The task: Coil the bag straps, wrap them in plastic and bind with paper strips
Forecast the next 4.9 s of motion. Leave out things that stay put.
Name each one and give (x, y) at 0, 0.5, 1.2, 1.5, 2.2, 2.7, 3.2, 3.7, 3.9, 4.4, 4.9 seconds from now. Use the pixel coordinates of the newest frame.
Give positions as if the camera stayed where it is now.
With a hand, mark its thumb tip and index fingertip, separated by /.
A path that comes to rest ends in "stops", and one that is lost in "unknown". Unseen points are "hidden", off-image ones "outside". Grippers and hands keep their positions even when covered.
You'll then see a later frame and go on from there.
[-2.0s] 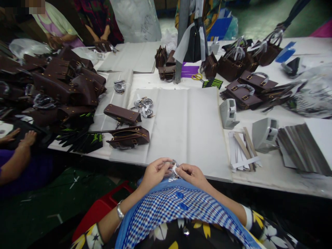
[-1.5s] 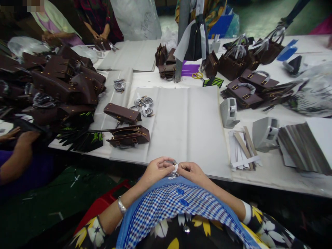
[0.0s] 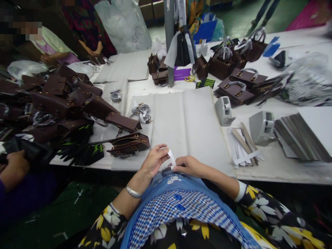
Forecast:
coiled strap in clear plastic: (168, 168) (169, 150) (144, 136) (139, 129) (156, 100) (156, 108) (156, 113) stops
coiled strap in clear plastic: (136, 110) (136, 110) (136, 110) (136, 110) (136, 109) (136, 101) (149, 109) stops
plastic-wrapped strap with gold clasps: (116, 97) (116, 97) (116, 97) (116, 97) (116, 97) (116, 97) (116, 97) (125, 92) (138, 88) (149, 110) (158, 147)
left hand: (169, 151)/(166, 147) (157, 136)/(161, 137) (137, 133)/(141, 131) (134, 126)/(138, 124) (134, 101)/(134, 102) (135, 99)/(135, 101) (134, 93)/(134, 94) (127, 90)/(127, 90) (134, 85)/(137, 86) (141, 107)/(143, 102) (148, 152)/(153, 148)
right hand: (173, 170)/(173, 172) (175, 139)/(173, 148) (142, 134)/(145, 137) (136, 125)/(139, 131) (156, 98)/(155, 101) (157, 106)/(157, 108) (159, 114)/(162, 115) unknown

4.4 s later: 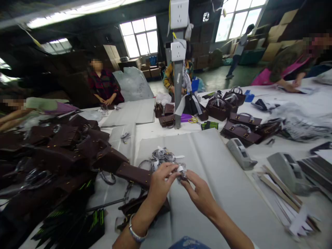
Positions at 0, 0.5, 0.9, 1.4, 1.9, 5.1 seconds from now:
plastic-wrapped strap with gold clasps: (181, 171) (200, 226) outside outside (165, 234) outside
left hand: (179, 172)/(180, 166) (193, 242)/(199, 234) outside outside outside unknown
right hand: (183, 181)/(179, 176) (205, 246)/(193, 242) outside outside outside unknown

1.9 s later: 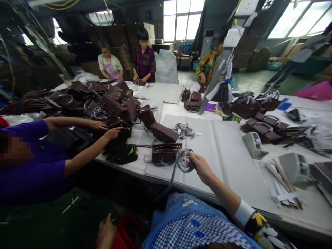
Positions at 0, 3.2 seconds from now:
plastic-wrapped strap with gold clasps: (185, 160) (232, 184)
right hand: (189, 152)/(184, 157) (230, 193)/(209, 185)

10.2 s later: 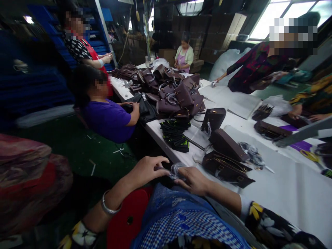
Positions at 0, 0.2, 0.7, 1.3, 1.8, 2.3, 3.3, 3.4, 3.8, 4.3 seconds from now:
plastic-wrapped strap with gold clasps: (177, 172) (174, 168) (195, 131) (207, 116) (199, 130) (197, 138) (202, 145) (204, 145) (193, 139) (188, 142)
left hand: (170, 174)/(170, 167) (164, 162)/(170, 160) (186, 131)/(189, 131) (200, 121)/(203, 123) (198, 127)/(197, 130) (197, 133)/(194, 137) (201, 137)/(201, 135) (203, 136)/(203, 135) (191, 131)/(192, 129) (185, 136)/(191, 133)
right hand: (176, 181)/(180, 179) (178, 173)/(179, 180) (204, 123)/(193, 128) (216, 114)/(204, 114) (197, 141)/(193, 132) (200, 148)/(190, 141) (210, 149)/(201, 153) (211, 150)/(202, 155) (211, 137)/(206, 132) (194, 141)/(190, 145)

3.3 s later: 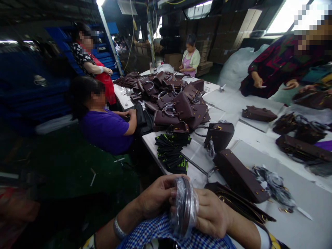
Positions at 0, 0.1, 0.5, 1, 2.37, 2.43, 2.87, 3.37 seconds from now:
plastic-wrapped strap with gold clasps: (184, 207) (185, 210) (174, 189) (169, 190) (130, 129) (129, 128) (121, 133) hidden
left hand: (184, 192)/(188, 182) (186, 193)/(191, 184) (172, 176)/(176, 168) (167, 178)/(176, 173) (129, 131)/(133, 132) (128, 130)/(131, 132) (126, 126)/(128, 131) (135, 113)/(136, 116)
right hand: (193, 224)/(179, 230) (195, 227)/(179, 235) (201, 190)/(194, 180) (173, 195)/(172, 193) (131, 136)/(126, 134) (128, 135)/(124, 133) (132, 128)/(132, 129) (144, 107)/(142, 100)

